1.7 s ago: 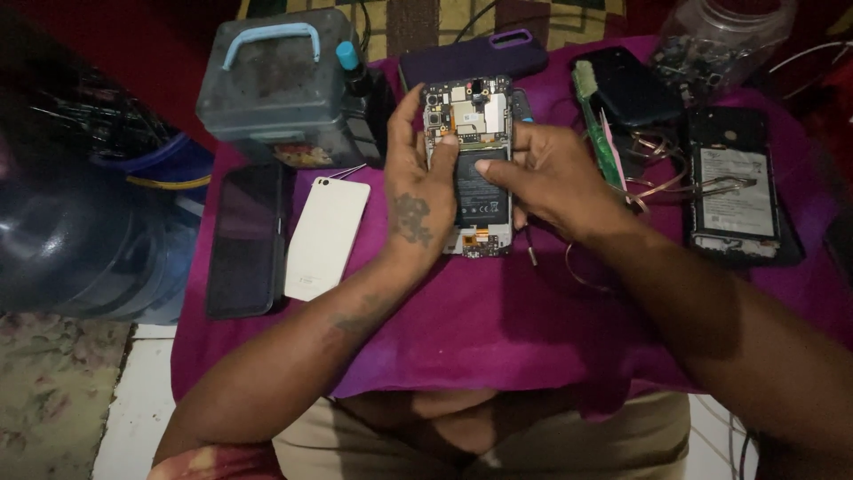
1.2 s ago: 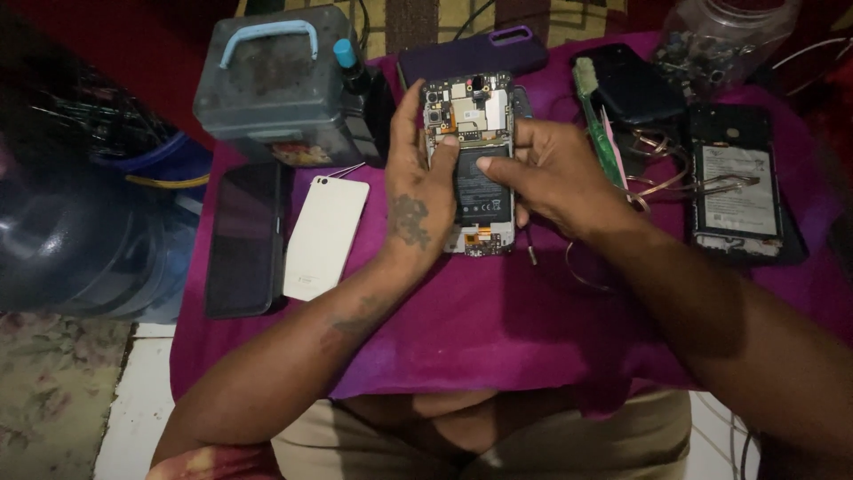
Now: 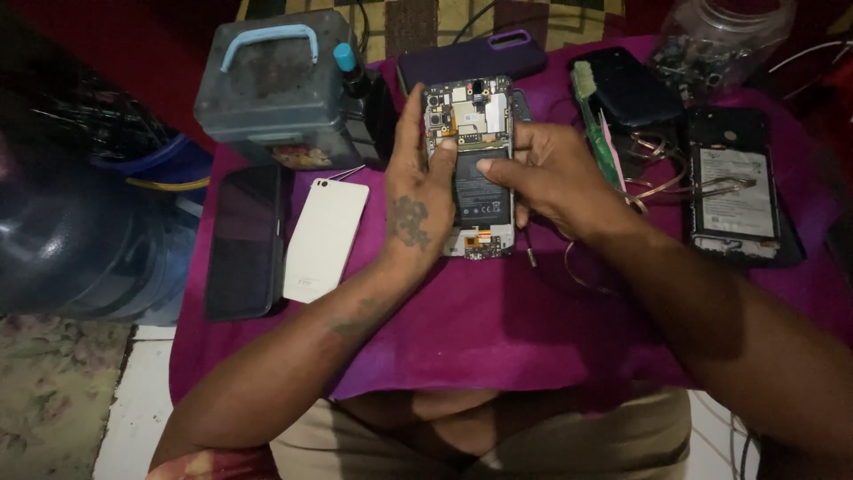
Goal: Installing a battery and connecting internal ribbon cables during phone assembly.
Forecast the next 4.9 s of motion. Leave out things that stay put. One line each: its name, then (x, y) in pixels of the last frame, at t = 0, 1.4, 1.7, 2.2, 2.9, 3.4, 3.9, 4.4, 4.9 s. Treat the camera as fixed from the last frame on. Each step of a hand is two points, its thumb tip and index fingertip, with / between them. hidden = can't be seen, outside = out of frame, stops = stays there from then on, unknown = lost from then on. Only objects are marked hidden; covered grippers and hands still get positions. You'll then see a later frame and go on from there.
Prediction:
left hand: (448, 149)/(417, 84) (468, 158)/(460, 125) (466, 151)/(454, 111) (448, 134)/(444, 114) (452, 134)/(452, 121) (452, 137)/(449, 128) (450, 136)/(449, 122) (466, 155)/(450, 106) (465, 152)/(449, 95)
right hand: (487, 174)/(477, 160) (500, 148)/(513, 157) (487, 150)/(522, 169) (479, 166)/(513, 188) (481, 167)/(512, 186) (477, 172)/(506, 192) (477, 163)/(497, 176) (497, 154)/(502, 156) (493, 158)/(496, 156)

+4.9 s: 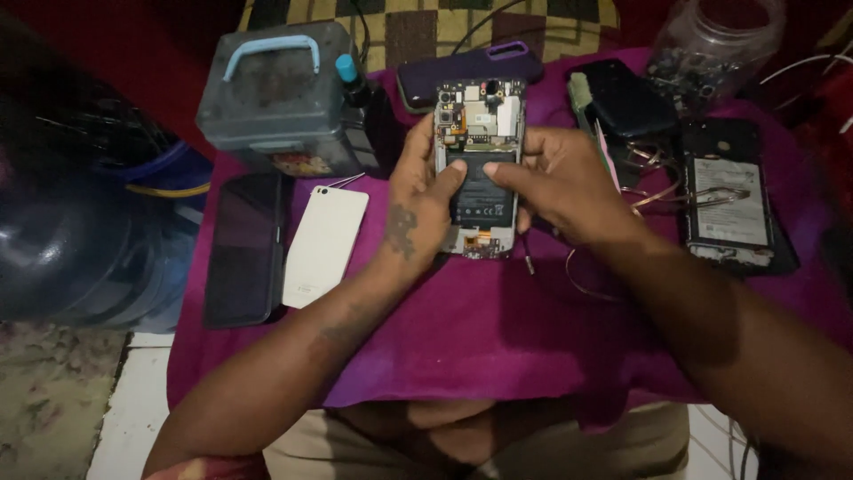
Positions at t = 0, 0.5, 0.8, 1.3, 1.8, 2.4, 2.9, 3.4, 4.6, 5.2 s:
left hand: (463, 162)/(446, 108) (470, 167)/(460, 116) (468, 166)/(466, 126) (470, 168)/(465, 142) (467, 155)/(464, 146) (458, 149)/(461, 151) (464, 148)/(440, 115) (465, 149)/(447, 113) (457, 151)/(424, 100) (451, 155)/(414, 94)

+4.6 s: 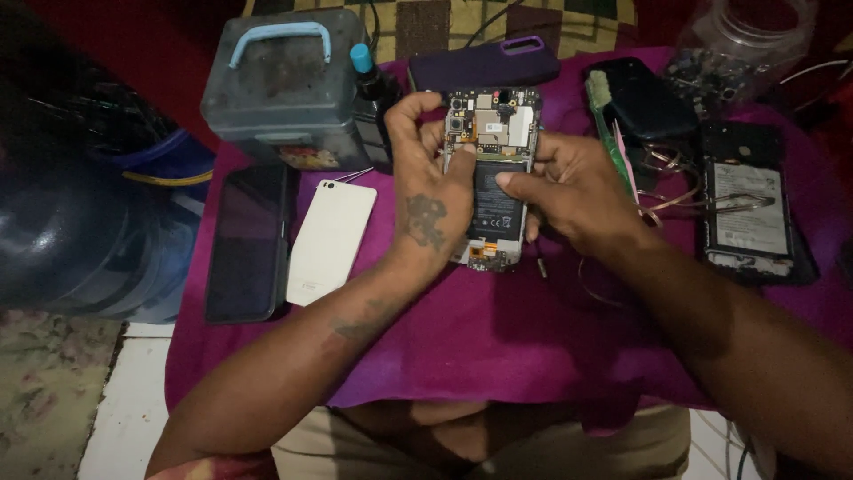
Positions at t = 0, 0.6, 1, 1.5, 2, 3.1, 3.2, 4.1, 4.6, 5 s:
opened smartphone with exposed circuit board and black battery: (488, 179) (494, 166) (508, 150) (506, 152) (498, 171) (496, 173) (495, 171) (497, 157) (519, 129) (526, 122)
left hand: (470, 150)/(439, 96) (464, 154)/(428, 89) (497, 165)/(493, 138) (494, 162)/(488, 151) (467, 143)/(464, 155) (470, 144)/(466, 157) (472, 141)/(466, 155) (487, 155)/(468, 139) (499, 209)/(490, 142) (498, 212)/(489, 132)
right hand: (506, 181)/(496, 164) (514, 171)/(502, 154) (522, 147)/(517, 134) (515, 154)/(514, 139) (510, 173)/(510, 162) (502, 174)/(520, 175) (500, 174)/(522, 174) (511, 159)/(499, 135) (537, 128)/(532, 109) (544, 121)/(540, 98)

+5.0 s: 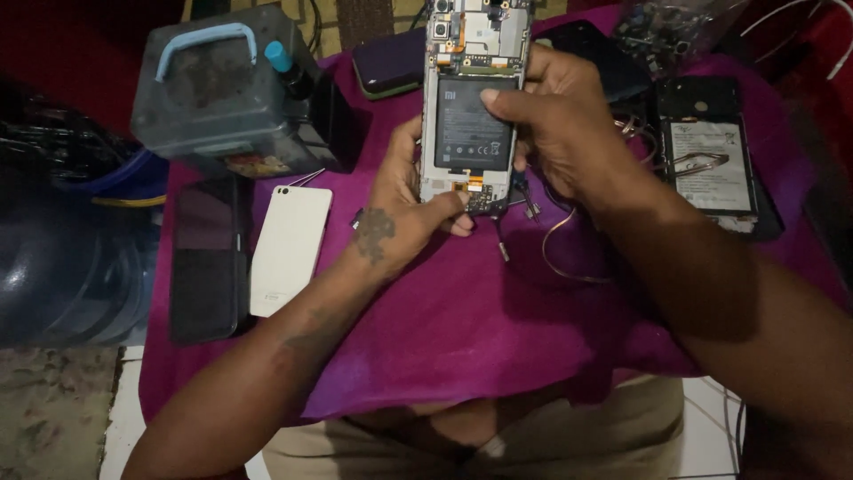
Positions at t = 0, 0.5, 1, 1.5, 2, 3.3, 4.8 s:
opened smartphone with exposed circuit board and black battery: (473, 104) (472, 102) (453, 84) (452, 86) stops
left hand: (458, 200)/(439, 118) (460, 200)/(436, 105) (450, 181)/(414, 93) (454, 186)/(418, 98) (456, 186)/(417, 100) (455, 189)/(432, 101) (456, 179)/(431, 110)
right hand: (490, 101)/(484, 77) (490, 100)/(482, 76) (473, 140)/(461, 68) (473, 143)/(460, 72) (472, 142)/(462, 74) (474, 139)/(466, 71) (469, 145)/(458, 74)

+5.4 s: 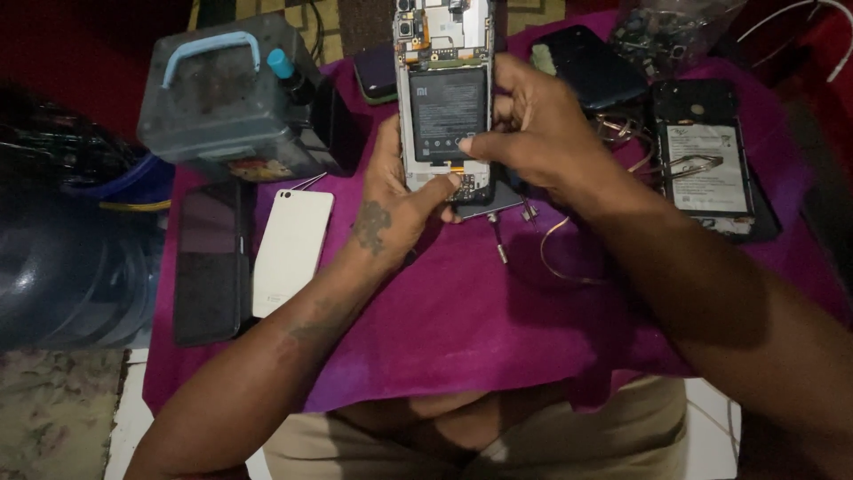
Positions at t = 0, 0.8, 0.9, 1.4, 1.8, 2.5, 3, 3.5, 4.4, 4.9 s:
opened smartphone with exposed circuit board and black battery: (445, 92) (400, 101) (389, 94) (383, 86) (390, 89) (418, 114) (422, 125) (423, 135) (419, 167) (422, 170)
left hand: (452, 182)/(426, 110) (401, 140)/(394, 106) (392, 135)/(380, 94) (388, 125)/(373, 98) (396, 136)/(384, 97) (428, 157)/(413, 118) (430, 162)/(416, 125) (429, 175)/(410, 113) (403, 137)/(376, 115) (404, 129)/(366, 93)
right hand: (474, 151)/(456, 80) (494, 92)/(487, 44) (529, 66)/(522, 19) (486, 94)/(451, 93) (486, 111)/(453, 75) (475, 130)/(466, 72) (477, 131)/(468, 75) (473, 137)/(463, 86) (464, 154)/(447, 119) (469, 153)/(456, 122)

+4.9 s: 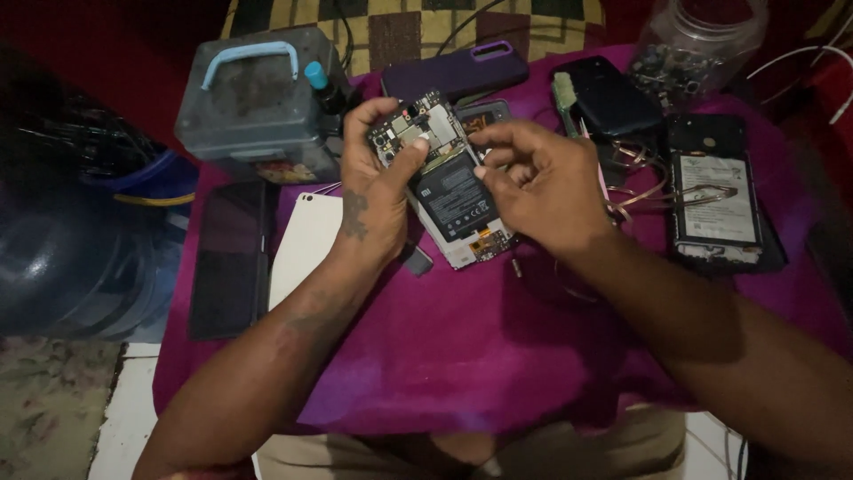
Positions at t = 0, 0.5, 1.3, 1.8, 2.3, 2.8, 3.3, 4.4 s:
opened smartphone with exposed circuit board and black battery: (443, 180) (444, 185) (447, 196) (447, 198) (444, 196) (439, 197) (441, 199) (447, 205)
left hand: (429, 140)/(394, 104) (437, 144)/(404, 98) (446, 153)/(419, 117) (443, 157)/(418, 119) (439, 150)/(411, 114) (436, 157)/(406, 119) (441, 159)/(412, 117) (448, 168)/(431, 129)
right hand: (488, 168)/(479, 137) (482, 167)/(476, 142) (484, 170)/(478, 158) (483, 173)/(477, 158) (477, 178)/(474, 156) (476, 175)/(475, 162) (486, 166)/(478, 164) (485, 181)/(479, 173)

